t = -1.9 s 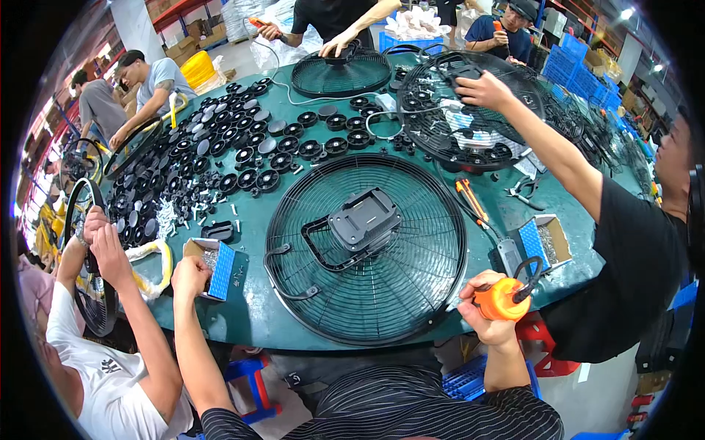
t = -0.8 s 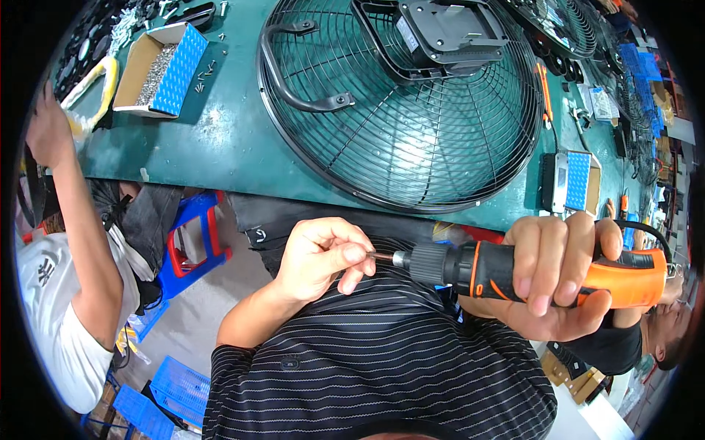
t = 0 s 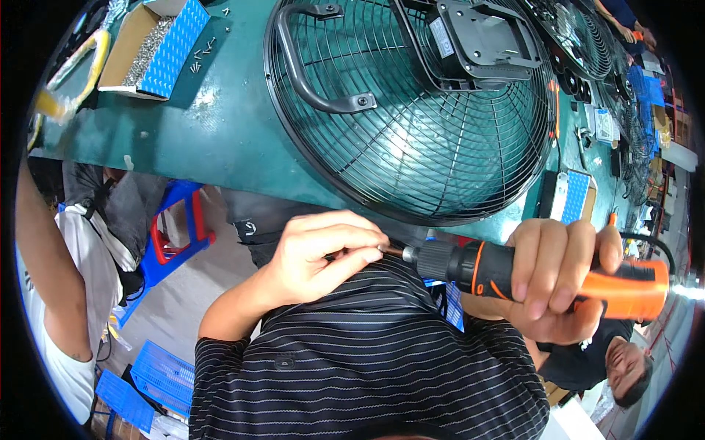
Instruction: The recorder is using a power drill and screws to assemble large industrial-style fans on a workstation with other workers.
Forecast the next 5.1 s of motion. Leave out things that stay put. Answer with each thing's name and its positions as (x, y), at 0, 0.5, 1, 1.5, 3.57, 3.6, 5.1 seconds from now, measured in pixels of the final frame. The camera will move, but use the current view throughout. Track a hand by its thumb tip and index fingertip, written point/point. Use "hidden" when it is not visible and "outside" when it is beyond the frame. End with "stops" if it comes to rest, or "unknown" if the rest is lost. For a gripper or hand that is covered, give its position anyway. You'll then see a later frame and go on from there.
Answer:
orange and black power drill: (529, 275) (466, 242) (425, 217) (446, 270) (562, 293) (560, 296) (504, 289)
small silver screw: (381, 247) (351, 193) (337, 194) (324, 192) hidden hidden hidden
left hand: (372, 253)/(380, 244) (359, 219)/(325, 222) (363, 221)/(328, 217) (354, 221)/(322, 209) (324, 221)/(329, 202) (364, 254)/(370, 238) (356, 256)/(366, 242)
right hand: (596, 319)/(617, 249) (472, 358)/(539, 259) (430, 323)/(483, 225) (427, 353)/(437, 343) (616, 330)/(636, 281) (611, 337)/(636, 283) (548, 364)/(594, 302)

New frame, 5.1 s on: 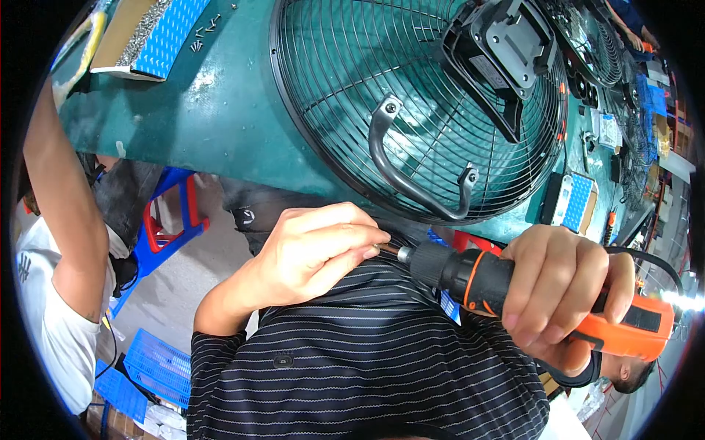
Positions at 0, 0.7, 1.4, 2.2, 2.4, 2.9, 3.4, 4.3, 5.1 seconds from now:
orange and black power drill: (527, 295) (471, 281) (446, 280) (593, 260) (529, 243) (583, 166) (580, 235) (600, 298) (549, 288)
black fan with wire cage: (424, 97) (426, 96) (437, 89) (416, 65) (406, 57) (442, 61) (394, 45) (422, 84) (422, 84)
small silver screw: (378, 245) (354, 186) (326, 182) hidden hidden hidden hidden hidden hidden
left hand: (367, 251)/(378, 237) (364, 213)/(326, 210) (365, 211)/(332, 204) (301, 16)/outside outside (311, 146)/(266, 97) outside (175, 104)/(156, 112) (374, 255)/(363, 236)
right hand: (562, 367)/(609, 313) (444, 392)/(528, 358) (411, 373)/(418, 368) (583, 251)/(588, 225) (521, 232)/(520, 219) (592, 149)/(584, 138) (567, 235)/(596, 225) (629, 335)/(651, 286) (623, 355)/(643, 277)

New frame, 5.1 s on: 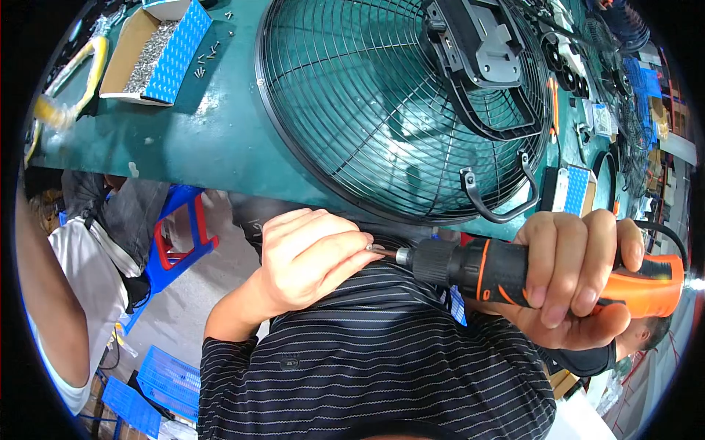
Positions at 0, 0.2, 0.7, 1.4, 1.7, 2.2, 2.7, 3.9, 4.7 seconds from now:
orange and black power drill: (534, 275) (533, 271) (518, 275) (459, 277) (452, 265) (455, 276) (452, 308) (541, 229) (520, 197)
black fan with wire cage: (408, 99) (408, 99) (408, 99) (405, 103) (402, 101) (400, 101) (399, 92) (534, 30) hidden
small silver screw: (369, 247) (372, 249) (374, 225) (385, 216) (387, 215) (367, 208) (365, 206) hidden hidden
left hand: (375, 259)/(363, 242) (376, 260)/(368, 240) (359, 228)/(343, 226) (359, 222)/(333, 220) (360, 222)/(335, 216) stops
right hand: (618, 335)/(630, 254) (614, 325)/(629, 249) (543, 363)/(594, 280) (437, 386)/(476, 320) (426, 369)/(474, 301) (412, 363)/(426, 353) (400, 368)/(384, 370) (559, 236)/(562, 212) (546, 194)/(540, 174)

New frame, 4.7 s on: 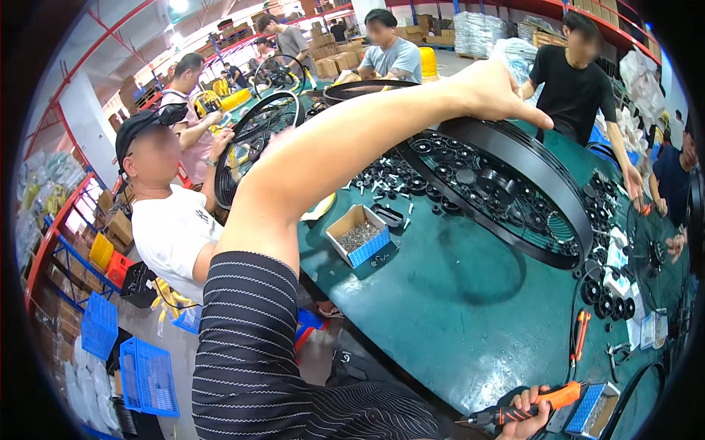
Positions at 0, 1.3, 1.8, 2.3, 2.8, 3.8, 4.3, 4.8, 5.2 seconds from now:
orange and black power drill: (527, 407) (539, 405) (569, 402) (541, 397) stops
black fan with wire cage: (496, 185) (430, 114) (445, 124) (447, 121) (448, 126) (448, 126) (448, 126) hidden hidden
black fan rim ring: hidden hidden hidden hidden outside outside hidden hidden (457, 327)
left hand: (547, 134)/(495, 115) (455, 131)/(436, 117) (462, 124)/(451, 112) (468, 128)/(477, 111) (462, 353)/(484, 347) (451, 365)/(473, 355) (429, 379)/(446, 370) (407, 322)/(419, 299) (348, 343)/(345, 321)
right hand: (544, 400)/(544, 386) (543, 406)/(542, 391) (564, 394)/(569, 387) (527, 393)/(549, 394) outside unknown

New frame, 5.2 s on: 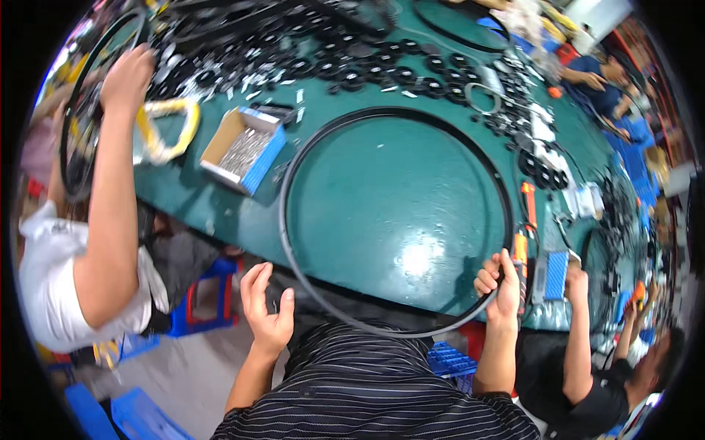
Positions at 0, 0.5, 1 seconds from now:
black fan rim ring: (397, 220) (386, 218) (410, 229)
left hand: (288, 291)/(272, 265) (281, 249)/(275, 230) (282, 232)/(271, 212)
right hand: (507, 252)/(497, 261) (498, 268)/(501, 257) (501, 278)/(500, 265)

